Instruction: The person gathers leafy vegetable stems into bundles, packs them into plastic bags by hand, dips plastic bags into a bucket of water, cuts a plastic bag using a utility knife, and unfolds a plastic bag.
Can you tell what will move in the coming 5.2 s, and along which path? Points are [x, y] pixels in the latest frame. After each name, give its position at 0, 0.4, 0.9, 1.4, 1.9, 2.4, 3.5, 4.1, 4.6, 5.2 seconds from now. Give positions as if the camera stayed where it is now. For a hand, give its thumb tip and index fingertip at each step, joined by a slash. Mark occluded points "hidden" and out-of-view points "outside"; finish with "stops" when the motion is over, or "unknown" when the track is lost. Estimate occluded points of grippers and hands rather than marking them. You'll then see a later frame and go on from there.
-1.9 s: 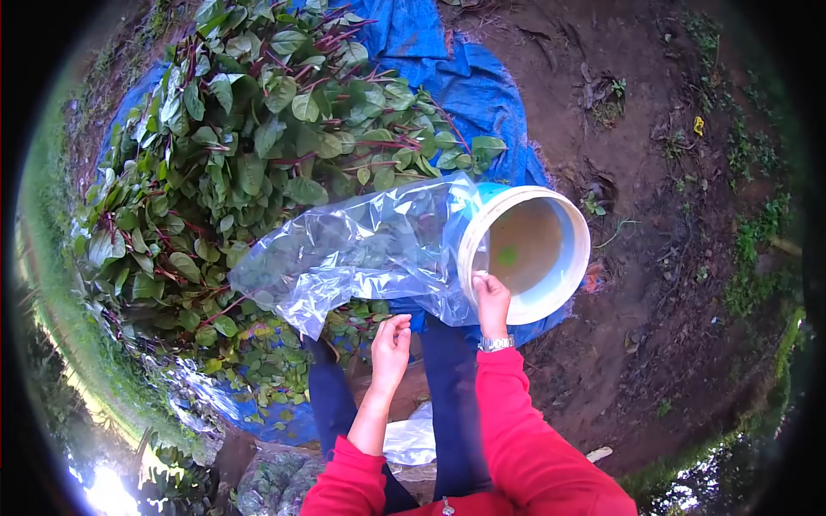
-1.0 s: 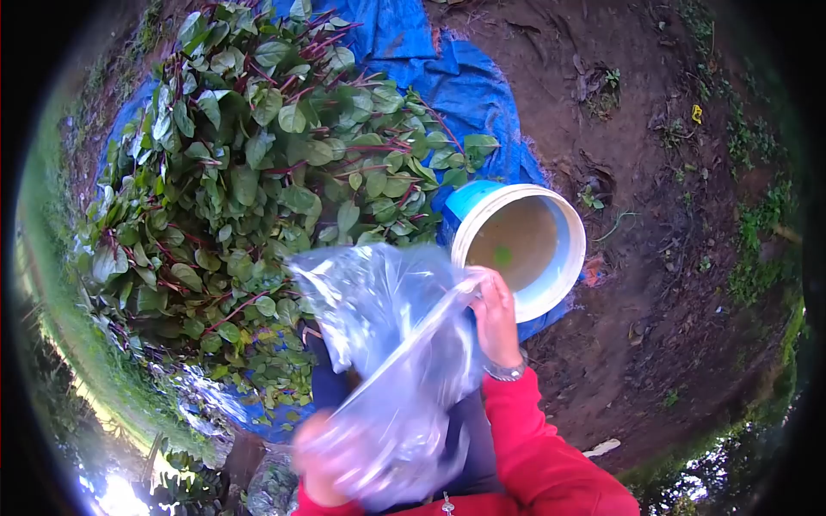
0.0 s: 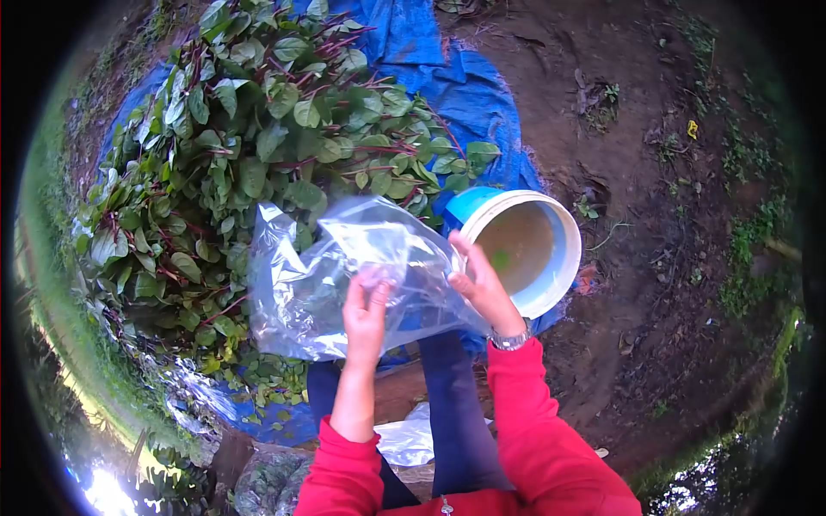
clear plastic bag: [355, 277] [379, 239] [436, 273] [436, 254] [440, 256] [549, 255] [440, 229] [450, 227] [452, 230] [466, 224]
left hand: [391, 288]/[383, 269] [361, 269]/[338, 256] [369, 286]/[380, 282] [493, 278]/[505, 255] [490, 268]/[486, 263] [513, 273]/[510, 256] [475, 246]/[468, 243] [502, 249]/[496, 244] [495, 249]/[488, 250] [499, 245]/[492, 244]
right hand: [448, 274]/[448, 245] [464, 293]/[461, 292] [555, 272]/[549, 279] [503, 260]/[502, 257] [498, 269]/[498, 267] [610, 300]/[607, 293] [502, 270]/[505, 264] [488, 253]/[490, 249] [487, 248]/[488, 245] [493, 262]/[491, 256]

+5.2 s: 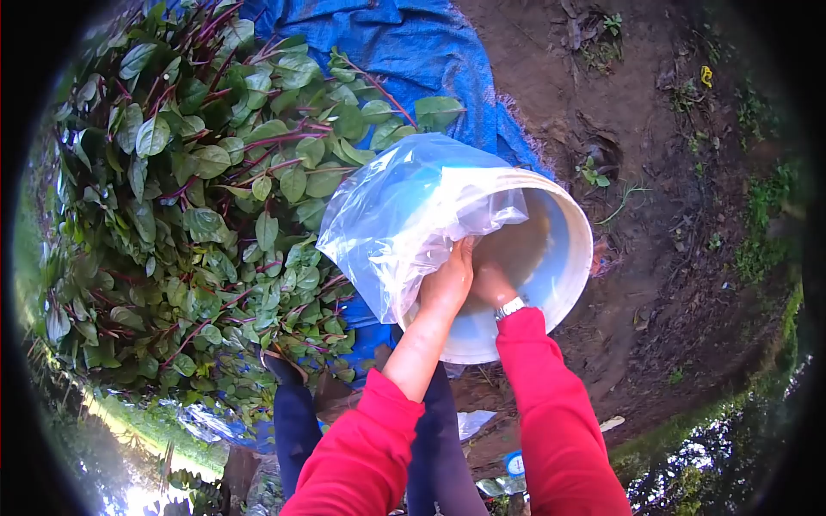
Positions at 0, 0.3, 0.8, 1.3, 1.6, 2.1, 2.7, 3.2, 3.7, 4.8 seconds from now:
clear plastic bag: [416, 222] [410, 221] [396, 218] stops
brown mug: hidden hidden [544, 434] outside outside outside [416, 499] [436, 435] [457, 357] outside
left hand: [467, 248]/[459, 245] [474, 285]/[474, 259] [460, 462]/[439, 425] outside outside outside [471, 487]/[469, 484] [422, 466]/[415, 461] [396, 445]/[387, 442] outside
right hand: [469, 261]/[467, 250] [493, 295]/[492, 264] [543, 454]/[537, 463] outside outside outside [383, 499]/[397, 490] [453, 286]/[471, 243] [448, 368]/[452, 336] outside

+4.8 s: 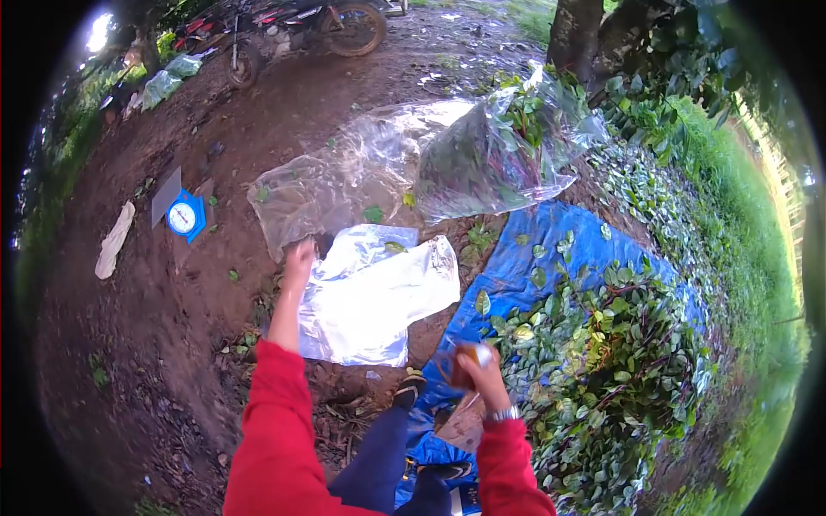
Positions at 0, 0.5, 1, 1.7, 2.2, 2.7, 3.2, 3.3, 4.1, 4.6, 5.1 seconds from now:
brown mug: [467, 366] outside outside outside [467, 287] [495, 458] outside outside outside outside outside
white sack with plastic bags: [374, 294] [374, 294] [374, 294] [374, 294] [374, 294] [374, 294] [374, 294] [374, 294] [390, 314] [520, 323] [668, 300]
left hand: [310, 254]/[312, 249] [375, 403]/[377, 402] [447, 446]/[449, 443] [487, 468]/[490, 463] [434, 247]/[439, 244] [348, 347]/[344, 339] [403, 335]/[396, 317] [416, 325]/[407, 307] [372, 317]/[374, 302] [510, 366]/[512, 350] [705, 340]/[705, 326]
right hand: [461, 361]/[478, 347] outside [459, 515]/outside outside [467, 290]/[469, 273] [493, 450]/[511, 450] outside outside outside outside outside

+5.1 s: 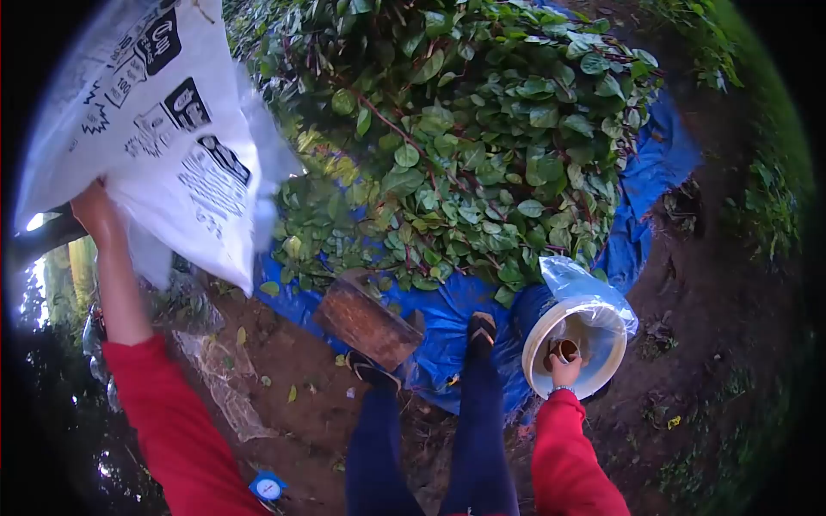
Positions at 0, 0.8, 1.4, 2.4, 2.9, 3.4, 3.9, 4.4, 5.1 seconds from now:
brown mug: [564, 352] [558, 347] [555, 349] [547, 347] [551, 359] [548, 360] [560, 358] [564, 353] [453, 420]
white sack with plastic bags: [161, 135] [276, 96] stops
bunch of leafy red stems: hidden hidden hidden [598, 77] [598, 77] [598, 77] [618, 92] [556, 121] hidden
left hand: [91, 171]/[94, 164] [317, 413]/[319, 400] [325, 430]/[333, 424] [420, 373]/[415, 377] [411, 265]/[410, 265] [591, 13]/[587, 7] [604, 65]/[593, 49] [534, 159]/[521, 137] [396, 104]/[400, 96]
right hand: [553, 354]/[571, 354] [548, 345]/[551, 352] [551, 345]/[554, 356] [543, 346]/[543, 357] [541, 357]/[540, 366] [539, 360]/[541, 368] [548, 359]/[549, 366] [556, 353]/[554, 364] [448, 414]/[443, 419]

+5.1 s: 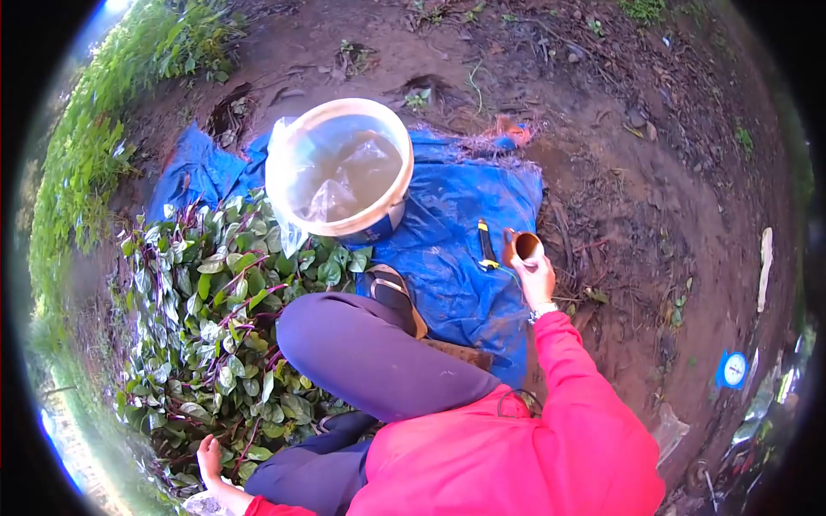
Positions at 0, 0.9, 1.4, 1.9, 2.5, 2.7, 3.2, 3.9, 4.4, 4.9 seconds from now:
clear plastic bag: [297, 183] [297, 183] [297, 183] [297, 183] [297, 183] [297, 183] [299, 172] [78, 333] [173, 421] [206, 414]
brown mug: [524, 249] [461, 242] [461, 242] hidden hidden hidden hidden hidden hidden hidden
black and yellow utility knife: [485, 244] [482, 240] [486, 244] [198, 210] [154, 428] [158, 436] [169, 432] [156, 444] [171, 400] [180, 370]
left hand: [215, 440]/[213, 435] [237, 446]/[235, 441] [232, 438]/[228, 431] [207, 422]/[201, 383] [159, 428]/[161, 423] [161, 433]/[165, 427] [176, 438]/[168, 425] [159, 448]/[157, 438] [186, 410]/[164, 403] [198, 388]/[182, 373]
right hand: [515, 262]/[527, 264] [476, 260]/[490, 242] [483, 244]/[484, 247] [265, 285]/[247, 269] [197, 413]/[183, 403] [216, 296]/[196, 275] [282, 165]/[298, 152] [73, 359]/[70, 355] [170, 386]/[181, 390] [163, 346]/[177, 364]

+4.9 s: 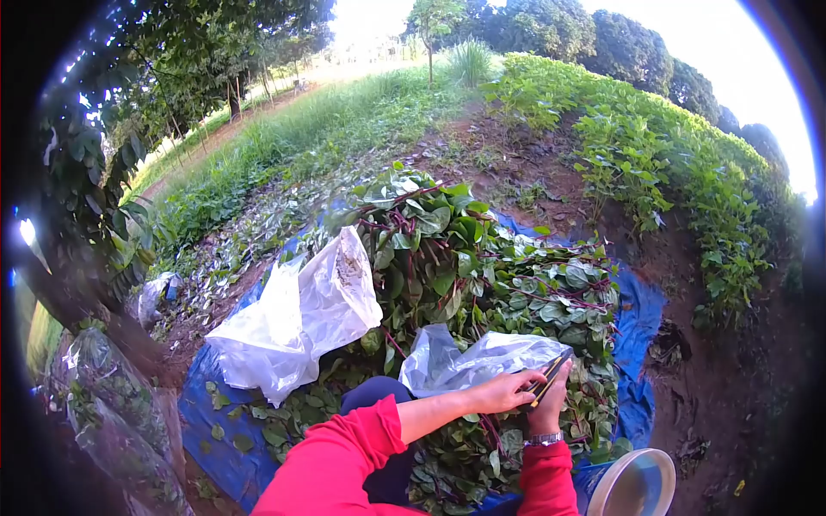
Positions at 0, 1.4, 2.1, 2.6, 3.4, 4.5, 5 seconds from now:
clear plastic bag: [478, 361] [474, 365] [489, 368] [524, 370] stops
black and yellow utility knife: [549, 378] [443, 307] [413, 317] [524, 340] [533, 367] [533, 386] [514, 376]
left hand: [532, 400]/[545, 378] [444, 321]/[444, 308] [426, 340]/[424, 332] [535, 363]/[535, 354] [544, 385]/[545, 375] [544, 386]/[552, 369] [535, 389]/[557, 375]
right hand: [572, 362]/[550, 369] [525, 373]/[532, 368] [462, 407]/[489, 370] [551, 396]/[557, 386] [530, 404]/[548, 372] [556, 387]/[551, 385] [549, 386]/[541, 389]

